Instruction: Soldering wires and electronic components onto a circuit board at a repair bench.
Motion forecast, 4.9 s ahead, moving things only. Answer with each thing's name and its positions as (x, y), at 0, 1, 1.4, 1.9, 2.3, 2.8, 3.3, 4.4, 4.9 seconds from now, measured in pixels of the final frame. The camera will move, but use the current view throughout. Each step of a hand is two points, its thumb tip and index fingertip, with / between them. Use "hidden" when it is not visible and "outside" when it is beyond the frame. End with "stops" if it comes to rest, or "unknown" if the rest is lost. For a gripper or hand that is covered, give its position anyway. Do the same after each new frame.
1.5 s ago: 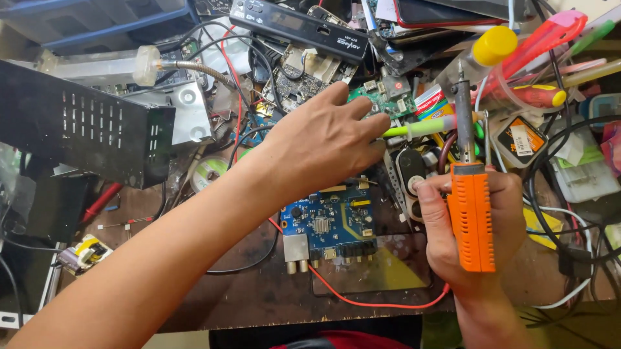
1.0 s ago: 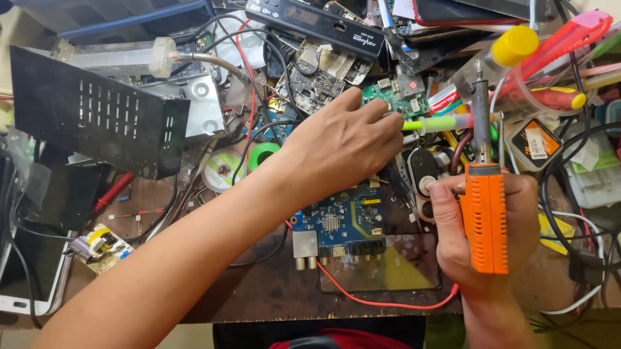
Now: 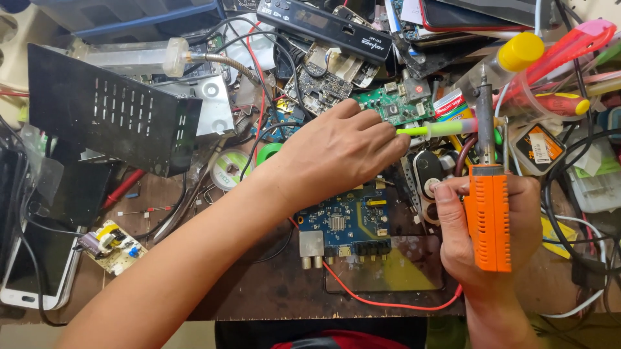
orange soldering iron: (488, 189) (484, 183) (484, 187) (473, 188) (475, 184) (454, 149) (456, 133) (429, 154) (432, 148)
small green and cream circuit board: (113, 248) (113, 248) (113, 248) (117, 261) (334, 174) (391, 139) (378, 135) (375, 146) (372, 141)
left hand: (391, 143)/(397, 140) (323, 259)/(334, 245) (163, 276)/(123, 221) (138, 279)/(101, 223) (337, 192)/(333, 142) (397, 154)/(388, 130) (351, 133)/(364, 120) (351, 133)/(365, 142) (333, 128)/(354, 138)
right hand: (449, 185)/(452, 188) (436, 175)/(461, 183) (440, 176)/(477, 182) (436, 185)/(466, 189) (430, 191)/(457, 181) (374, 188)/(404, 124) (381, 167)/(385, 116) (358, 174)/(372, 121) (385, 166)/(385, 125)

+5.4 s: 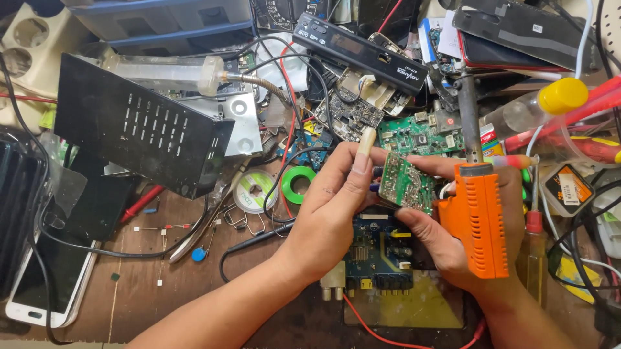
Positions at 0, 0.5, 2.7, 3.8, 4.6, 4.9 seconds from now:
orange soldering iron: (478, 189) (483, 195) (570, 224) (539, 211) (534, 203) (526, 200)
small green and cream circuit board: (406, 184) (393, 190) (365, 180) (380, 201) (375, 205) (374, 205)
left hand: (365, 160)/(384, 167) (366, 154)/(392, 158) (349, 140)/(378, 154) (376, 160)/(388, 179) (382, 165)/(345, 195) (383, 164)/(343, 194)
right hand: (402, 213)/(430, 166) (412, 223)/(438, 173) (559, 210)/(578, 234) (510, 177)/(541, 232) (503, 177)/(548, 206) (495, 173)/(538, 210)

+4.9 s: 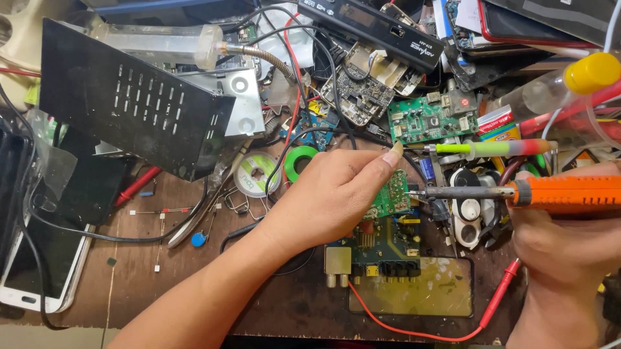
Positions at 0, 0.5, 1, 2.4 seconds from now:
left hand: (397, 152)/(353, 184) (399, 160)/(353, 192) (402, 162)/(356, 198) (396, 153)/(378, 201)
right hand: (513, 163)/(558, 202) (504, 170)/(562, 174) (504, 175)/(557, 173) (512, 166)/(554, 206)

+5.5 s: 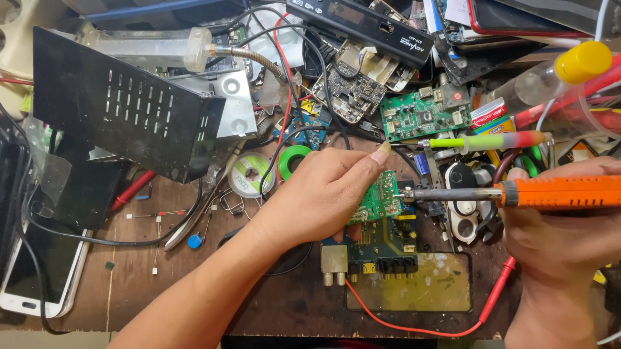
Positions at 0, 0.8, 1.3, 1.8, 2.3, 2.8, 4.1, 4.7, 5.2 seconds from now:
orange soldering iron: (533, 193) (532, 192) (532, 192) (532, 192) (538, 195) (545, 203) (534, 202) stops
left hand: (387, 153)/(344, 193) (390, 153)/(343, 191) (390, 153)/(342, 192) (388, 154)/(342, 193) (385, 151)/(355, 194) (383, 148)/(346, 192) (386, 144)/(350, 190) (394, 145)/(348, 186) (400, 148)/(352, 192)
right hand: (513, 175)/(540, 160) (505, 166)/(554, 175) (504, 165)/(560, 170) (506, 159)/(540, 203) (517, 158)/(542, 196) (530, 177)/(533, 185) (517, 190)/(517, 183) (522, 186)/(516, 178) (519, 185)/(517, 178)

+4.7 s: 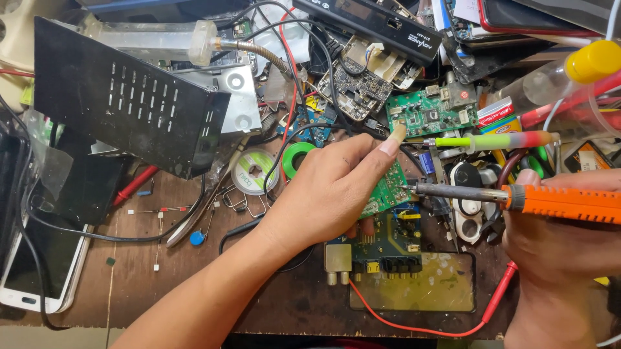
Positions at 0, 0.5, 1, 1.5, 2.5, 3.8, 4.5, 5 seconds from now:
orange soldering iron: (539, 200) (542, 199) (542, 198) (543, 198) (587, 197) (608, 208) (602, 208) (603, 210)
small green and cream circuit board: (387, 190) (390, 190) (391, 189) (391, 189) (390, 184) (346, 171) (363, 177) (384, 186)
left hand: (400, 140)/(353, 181) (407, 143)/(357, 188) (399, 148)/(357, 196) (394, 152)/(419, 166) (398, 144)/(367, 193) (358, 108)/(377, 163) (380, 131)/(384, 175) (388, 138)/(394, 132)
right hand: (526, 185)/(520, 176) (523, 184)/(521, 176) (521, 185)/(527, 173) (527, 182)/(524, 174) (574, 168)/(568, 208) (597, 177)/(582, 207) (595, 176)/(580, 200) (596, 180)/(569, 210)

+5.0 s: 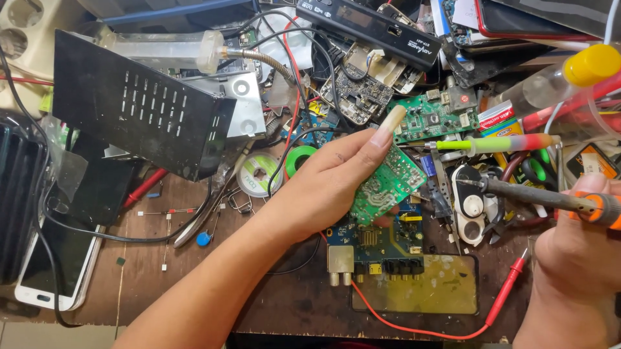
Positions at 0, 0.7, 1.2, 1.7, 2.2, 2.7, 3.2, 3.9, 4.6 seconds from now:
orange soldering iron: (607, 209) (597, 206) (580, 205) (566, 197) (557, 194) (560, 194) (558, 194) (557, 194) (575, 200)
small green and cream circuit board: (385, 184) (394, 173) (393, 180) (393, 182) (393, 186) (392, 188) (391, 190) (393, 191) (394, 185)
left hand: (388, 137)/(395, 131) (398, 146)/(400, 147) (402, 146)/(402, 177) (400, 151)/(394, 183) (401, 153)/(376, 194) (402, 156)/(410, 180) (403, 156)/(371, 198) (405, 158)/(361, 199) (403, 155)/(412, 161)
right hand: (600, 179)/(573, 210) (582, 173)/(578, 202) (567, 169)/(567, 206) (539, 180)/(547, 169) (532, 163)/(558, 221) (536, 167)/(562, 209) (532, 166)/(560, 219) (531, 159)/(556, 209) (546, 176)/(550, 172)

